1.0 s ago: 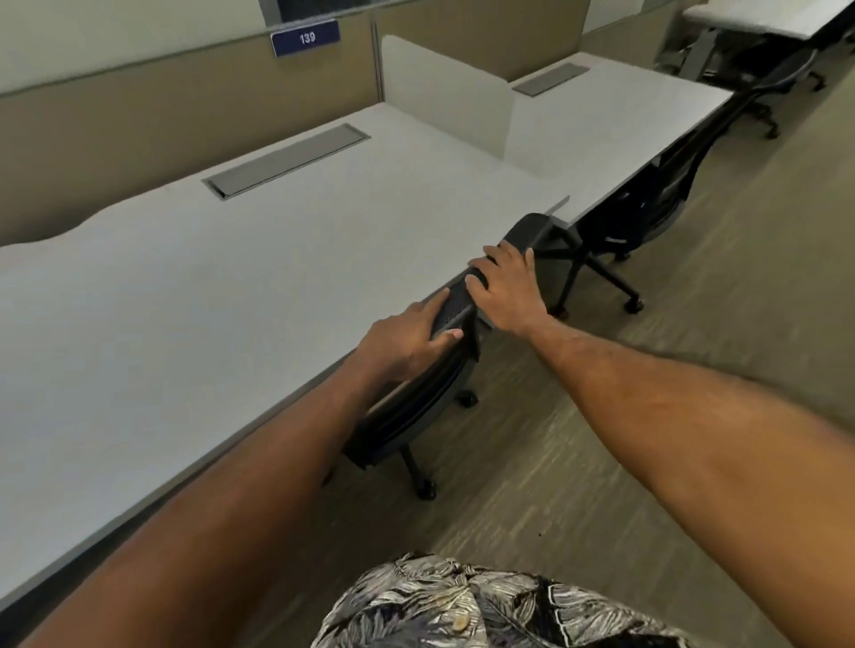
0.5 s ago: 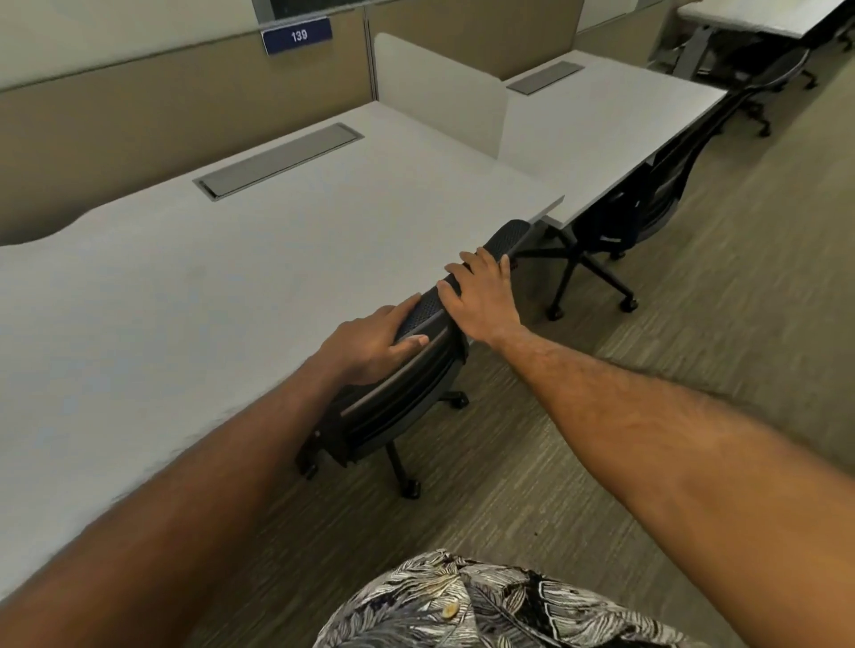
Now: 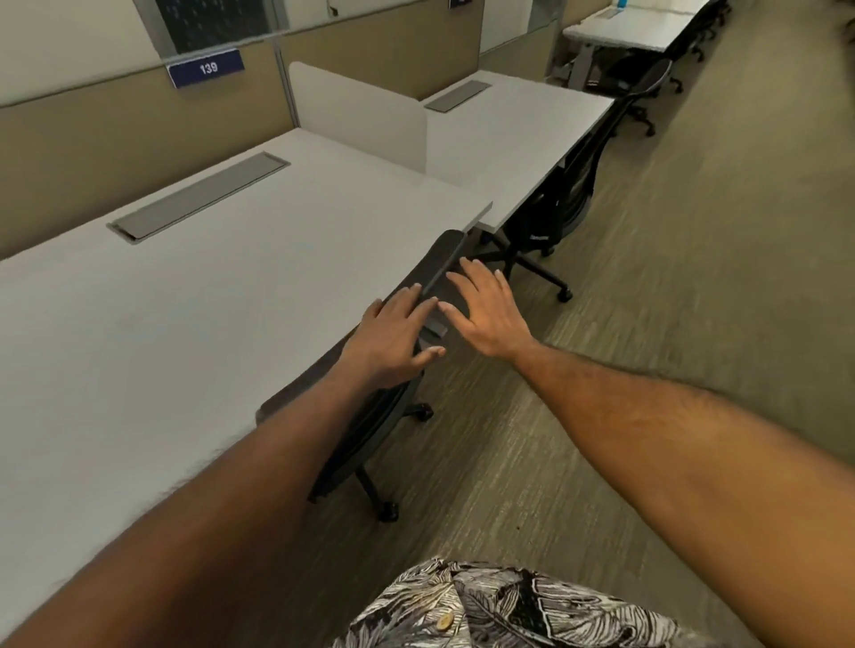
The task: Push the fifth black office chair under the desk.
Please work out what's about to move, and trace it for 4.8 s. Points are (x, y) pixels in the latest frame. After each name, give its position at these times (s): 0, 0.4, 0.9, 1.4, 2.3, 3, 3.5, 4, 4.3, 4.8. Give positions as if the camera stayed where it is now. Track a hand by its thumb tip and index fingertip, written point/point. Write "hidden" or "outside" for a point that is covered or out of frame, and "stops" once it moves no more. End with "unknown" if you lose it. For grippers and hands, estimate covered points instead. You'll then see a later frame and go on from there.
black mesh-back office chair: (564, 194) (564, 194) (564, 194) (564, 194) (564, 194) (558, 188) (543, 198) stops
left hand: (449, 343)/(437, 290) (513, 355)/(505, 312) (597, 324)/(582, 290) (661, 280)/(647, 253) (692, 111)/(677, 88) (668, 80)/(641, 82) (648, 78)/(624, 89) (640, 77)/(617, 87) (640, 77)/(616, 88) (614, 107)/(587, 105)
right hand: (449, 302)/(459, 272) (575, 326)/(597, 303) (668, 329)/(683, 310) (709, 285)/(722, 273) (718, 122)/(720, 113) (672, 67)/(667, 65) (642, 71)/(636, 82) (637, 74)/(627, 78) (638, 71)/(627, 74) (630, 77)/(624, 84)

